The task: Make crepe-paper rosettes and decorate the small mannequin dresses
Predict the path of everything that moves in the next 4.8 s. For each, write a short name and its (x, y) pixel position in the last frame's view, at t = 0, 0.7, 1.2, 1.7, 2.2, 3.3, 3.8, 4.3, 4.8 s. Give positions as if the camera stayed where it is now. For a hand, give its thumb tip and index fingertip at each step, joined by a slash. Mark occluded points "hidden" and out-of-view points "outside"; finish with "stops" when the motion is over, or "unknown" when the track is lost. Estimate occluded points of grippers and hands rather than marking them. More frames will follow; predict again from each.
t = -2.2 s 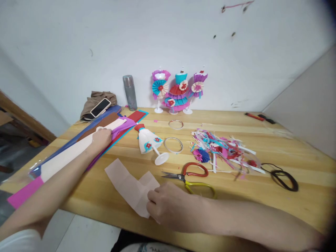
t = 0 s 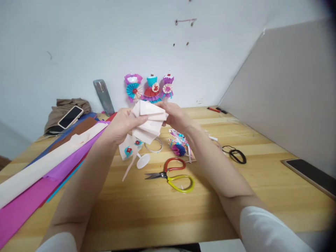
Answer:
pale pink crepe paper strip: (149, 119) (148, 117) (135, 121) (140, 130) (154, 132) (145, 122) (134, 121) (135, 117) (135, 121)
left hand: (151, 119)/(148, 120) (138, 111)/(140, 115) (128, 104)/(130, 104) (142, 110)/(144, 109) (143, 112)/(146, 99) (135, 92)/(133, 97) (118, 93)/(116, 92) (114, 95)/(113, 94) (112, 98)/(109, 95)
right hand: (157, 106)/(150, 111) (161, 108)/(159, 103) (148, 125)/(142, 119) (145, 122)/(149, 119) (160, 108)/(164, 110) (146, 124)/(144, 117) (144, 131)/(146, 131) (147, 128)/(151, 127) (149, 134)/(147, 129)

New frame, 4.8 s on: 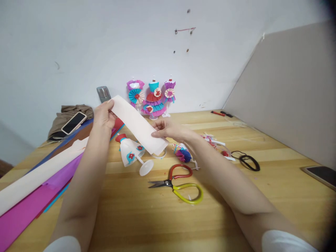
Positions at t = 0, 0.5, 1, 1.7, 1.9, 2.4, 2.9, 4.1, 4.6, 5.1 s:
pale pink crepe paper strip: (138, 125) (141, 126) (147, 120) (160, 129) (160, 129) (160, 130) (160, 129) (165, 131) (162, 131) (176, 121)
left hand: (115, 102)/(111, 99) (117, 106)/(116, 100) (137, 105)/(135, 99) (161, 114)/(158, 101) (165, 115)/(161, 102) (162, 108)/(156, 114) (165, 109)/(158, 116) (168, 112)/(159, 118) (163, 107)/(158, 115) (179, 136)/(175, 132)
right hand: (152, 138)/(150, 133) (157, 138)/(154, 135) (156, 129)/(157, 133) (168, 103)/(165, 110) (160, 112)/(159, 115) (162, 109)/(162, 113) (161, 106)/(162, 110) (166, 104)/(169, 110) (163, 106)/(164, 109) (186, 88)/(189, 95)

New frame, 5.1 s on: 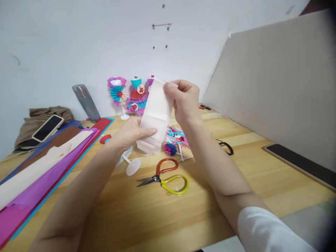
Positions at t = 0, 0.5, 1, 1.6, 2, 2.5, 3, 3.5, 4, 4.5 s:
pale pink crepe paper strip: (156, 117) (164, 115) (164, 115) (164, 112) (164, 114) (164, 113) (164, 113) (166, 108) (156, 134) (146, 162)
left hand: (161, 132)/(157, 128) (157, 133)/(155, 133) (156, 135)/(155, 133) (155, 135)/(154, 129) (155, 136)/(155, 129) (156, 137)/(155, 130) (153, 137)/(154, 130) (151, 138)/(154, 130) (100, 101)/(139, 85) unknown
right hand: (163, 83)/(167, 90) (183, 77)/(188, 81) (184, 79)/(188, 82) (184, 78)/(188, 79) (183, 78)/(189, 78) (184, 77)/(189, 76) (186, 74)/(192, 74) (186, 72)/(199, 65) (157, 96)/(165, 88) (172, 78)/(183, 74)

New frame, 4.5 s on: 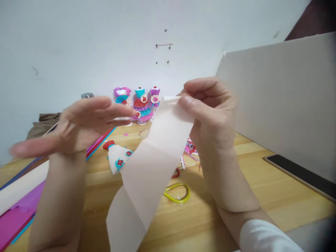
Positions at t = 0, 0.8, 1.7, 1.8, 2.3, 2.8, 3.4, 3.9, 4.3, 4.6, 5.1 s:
pale pink crepe paper strip: (152, 165) (159, 156) (153, 140) (157, 135) (151, 136) (148, 134) (146, 132) (142, 135) (143, 134) (144, 131) (145, 131)
left hand: (50, 122)/(119, 97) (148, 123)/(148, 128) (136, 112)/(131, 116) (126, 106)/(123, 110) (142, 113)/(138, 121) (140, 114)/(139, 117) (141, 114)/(137, 118) (140, 112)/(139, 116) (141, 112)/(138, 106) (139, 110)/(136, 111) (139, 108)/(135, 110)
right hand: (175, 95)/(184, 92) (149, 122)/(154, 112) (150, 111)/(161, 117) (155, 106)/(166, 113) (153, 106)/(157, 108) (153, 110)/(157, 114) (149, 110)/(151, 113) (150, 109)/(153, 111) (150, 109)/(155, 111) (149, 110)/(153, 112) (149, 110)/(152, 113)

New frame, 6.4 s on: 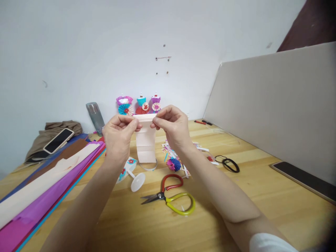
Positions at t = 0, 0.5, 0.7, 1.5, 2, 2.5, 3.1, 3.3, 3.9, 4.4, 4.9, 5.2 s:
pale pink crepe paper strip: (146, 139) (142, 137) (143, 138) (143, 139) (143, 140) (144, 141) (152, 145) (152, 146) (149, 145) (149, 144) (151, 136) (150, 139)
left hand: (139, 119)/(134, 121) (139, 118)/(138, 115) (138, 119)/(141, 116) (135, 120)/(140, 120) (134, 120)/(139, 121) (137, 122)/(140, 120) (135, 115)/(139, 118) (149, 126)/(147, 125) (144, 125)/(143, 127) (145, 126)/(145, 123) (146, 121)/(141, 117) (144, 119)/(138, 114)
right hand: (152, 119)/(159, 117) (152, 118)/(148, 116) (153, 117)/(148, 117) (154, 119)/(149, 120) (153, 120)/(150, 120) (153, 121)/(151, 121) (156, 121)/(154, 115) (153, 122)/(151, 117) (150, 123)/(147, 117) (149, 121)/(152, 121) (151, 116)/(153, 118) (151, 117)/(154, 118)

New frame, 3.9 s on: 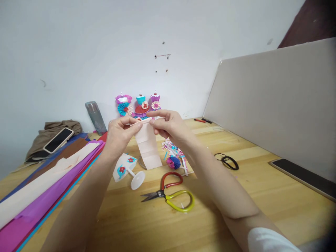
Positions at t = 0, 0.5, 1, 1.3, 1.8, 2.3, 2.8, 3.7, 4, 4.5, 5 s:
pale pink crepe paper strip: (148, 143) (149, 142) (150, 135) (149, 137) (148, 139) (141, 137) (142, 137) (139, 134) stops
left hand: (144, 123)/(142, 126) (145, 124)/(144, 122) (145, 119)/(140, 115) (143, 118)/(138, 112) (143, 119)/(139, 118) (141, 119)/(139, 119) (142, 120)/(138, 121) (138, 119)/(135, 113) (137, 120)/(139, 115) (135, 120)/(138, 118) (140, 119)/(137, 120)
right hand: (149, 121)/(146, 115) (148, 119)/(151, 119) (150, 115)/(153, 116) (150, 115)/(153, 116) (149, 117)/(151, 117) (149, 118)/(152, 119) (149, 119)/(153, 121) (147, 118)/(147, 116) (148, 117)/(146, 115) (149, 118)/(147, 119) (148, 119)/(150, 118)

